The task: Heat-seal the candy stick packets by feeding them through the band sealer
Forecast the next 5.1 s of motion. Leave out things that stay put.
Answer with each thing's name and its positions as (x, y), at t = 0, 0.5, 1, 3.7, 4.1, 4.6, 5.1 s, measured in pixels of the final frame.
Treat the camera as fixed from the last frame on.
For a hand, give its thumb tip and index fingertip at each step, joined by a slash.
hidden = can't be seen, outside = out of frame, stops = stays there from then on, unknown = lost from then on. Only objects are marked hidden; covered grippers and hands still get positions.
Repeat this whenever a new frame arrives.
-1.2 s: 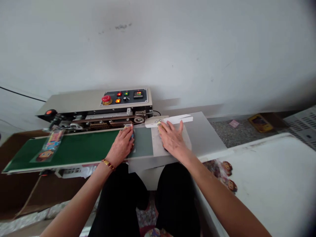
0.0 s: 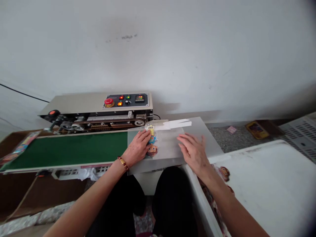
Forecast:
bunch of candy packets: hidden hidden hidden (218, 177) (219, 178) (223, 182) (258, 188)
left hand: (150, 146)/(154, 136) (153, 146)/(150, 129) (159, 126)/(156, 129) unknown
right hand: (181, 142)/(175, 138) (163, 127)/(159, 124) (165, 124)/(163, 121) (220, 185)/(214, 166) (219, 185)/(217, 172) (226, 187)/(227, 183) (263, 193)/(255, 180)

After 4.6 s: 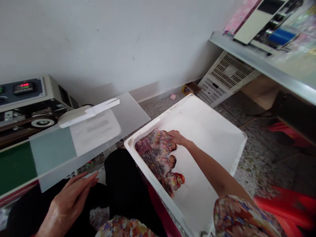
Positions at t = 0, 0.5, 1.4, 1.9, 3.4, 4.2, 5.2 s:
bunch of candy packets: (164, 140) (172, 134) (96, 124) hidden hidden hidden hidden
clear cartoon candy packet: hidden hidden (69, 136) (32, 148) (39, 151) outside hidden
clear cartoon candy packet: hidden hidden hidden (77, 136) (59, 138) (20, 152) hidden
left hand: (91, 188)/(97, 175) (126, 160)/(125, 146) (69, 126)/(69, 134) (40, 129)/(49, 133) (39, 149)/(44, 139) (49, 146)/(55, 134) (73, 138)/(74, 127)
right hand: (167, 142)/(167, 139) (173, 136)/(172, 129) (86, 118)/(102, 109) (64, 116)/(61, 115) (77, 130)/(78, 129) (85, 125)/(82, 126) (79, 119)/(77, 123)

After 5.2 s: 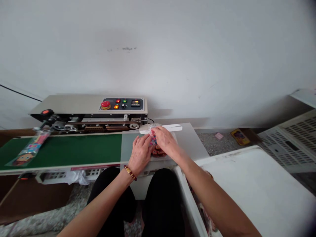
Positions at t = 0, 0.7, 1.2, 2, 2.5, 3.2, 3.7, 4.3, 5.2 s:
clear cartoon candy packet: (154, 143) (149, 145) (143, 145) (115, 143) (67, 145) hidden hidden hidden hidden
clear cartoon candy packet: hidden (157, 143) (151, 145) (145, 141) (134, 143) (67, 145) (67, 145) hidden hidden
clear cartoon candy packet: hidden hidden hidden hidden (157, 144) (141, 144) (135, 153) (133, 146) (140, 143)
left hand: (151, 145)/(154, 137) (148, 148)/(150, 139) (141, 145)/(144, 137) (123, 142)/(127, 135) (130, 146)/(135, 138) (140, 145)/(145, 136) (134, 155)/(141, 144) (134, 140)/(134, 132) (143, 143)/(145, 135)
right hand: (157, 132)/(152, 133) (172, 139)/(168, 134) (151, 142)/(149, 136) (144, 141)/(141, 135) (155, 141)/(153, 138) (160, 143)/(157, 139) (155, 139)/(153, 138) (140, 133)/(142, 135) (151, 127)/(149, 125)

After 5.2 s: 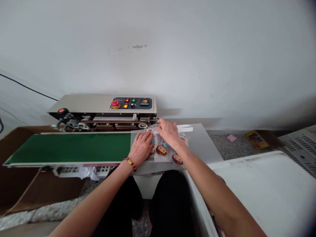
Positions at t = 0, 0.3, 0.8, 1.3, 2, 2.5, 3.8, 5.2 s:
clear cartoon candy packet: (150, 144) (135, 143) (89, 144) (89, 144) hidden hidden hidden hidden
clear cartoon candy packet: (162, 145) (164, 145) (153, 144) (148, 145) (149, 149) (147, 150) (128, 144) hidden
clear cartoon candy packet: (180, 150) (180, 150) (180, 150) (179, 152) (180, 151) (180, 151) (173, 148) hidden
left hand: (152, 143)/(154, 135) (135, 143)/(137, 135) (152, 144)/(156, 134) (147, 145)/(150, 135) (148, 151)/(146, 135) (152, 136)/(148, 138) (130, 141)/(132, 134) unknown
right hand: (161, 127)/(158, 125) (167, 139)/(167, 138) (162, 139)/(156, 136) (173, 144)/(169, 142) (158, 130)/(156, 134) (155, 132)/(156, 135) (170, 143)/(168, 137) (247, 190)/(240, 181)

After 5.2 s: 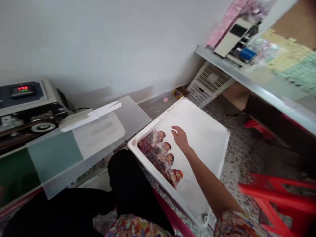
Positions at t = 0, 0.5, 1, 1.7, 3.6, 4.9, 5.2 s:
bunch of candy packets: (155, 138) (155, 136) (150, 140) (158, 135) (97, 131) (101, 128) (98, 129)
right hand: (170, 131)/(167, 128) (161, 137)/(157, 129) (157, 142)/(154, 134) (161, 135)/(163, 133) (96, 130)/(92, 125) (82, 130)/(76, 125) (94, 125)/(87, 123)

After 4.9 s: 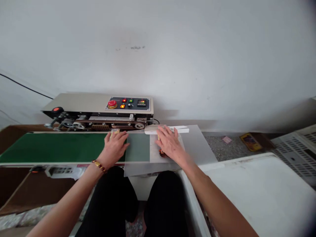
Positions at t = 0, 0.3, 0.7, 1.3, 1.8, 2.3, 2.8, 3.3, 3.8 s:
clear cartoon candy packet: (116, 140) (84, 143) (84, 143) hidden hidden hidden hidden hidden hidden
clear cartoon candy packet: hidden hidden (161, 142) (151, 143) (118, 140) (70, 143) (70, 143) hidden hidden
clear cartoon candy packet: hidden hidden hidden (163, 144) (150, 143) (142, 143) (98, 142) (98, 142) hidden
clear cartoon candy packet: hidden hidden hidden hidden hidden (158, 145) (150, 145) (115, 140) (70, 142)
clear cartoon candy packet: hidden hidden hidden hidden (178, 142) (178, 142) (177, 141) (155, 141) (146, 144)
clear cartoon candy packet: hidden hidden hidden hidden (184, 144) (184, 144) (186, 143) (163, 140) (158, 145)
left hand: (126, 143)/(130, 136) (159, 147)/(163, 138) (160, 147)/(160, 138) (151, 144)/(155, 136) (132, 140)/(135, 135) (138, 145)/(144, 137) (149, 145)/(155, 136) (123, 141)/(127, 135) (144, 145)/(150, 136)
right hand: (158, 139)/(155, 133) (166, 139)/(161, 135) (166, 140)/(163, 133) (164, 142)/(161, 135) (150, 143)/(148, 136) (158, 145)/(155, 137) (162, 140)/(157, 135) (149, 141)/(147, 138) (162, 145)/(159, 137)

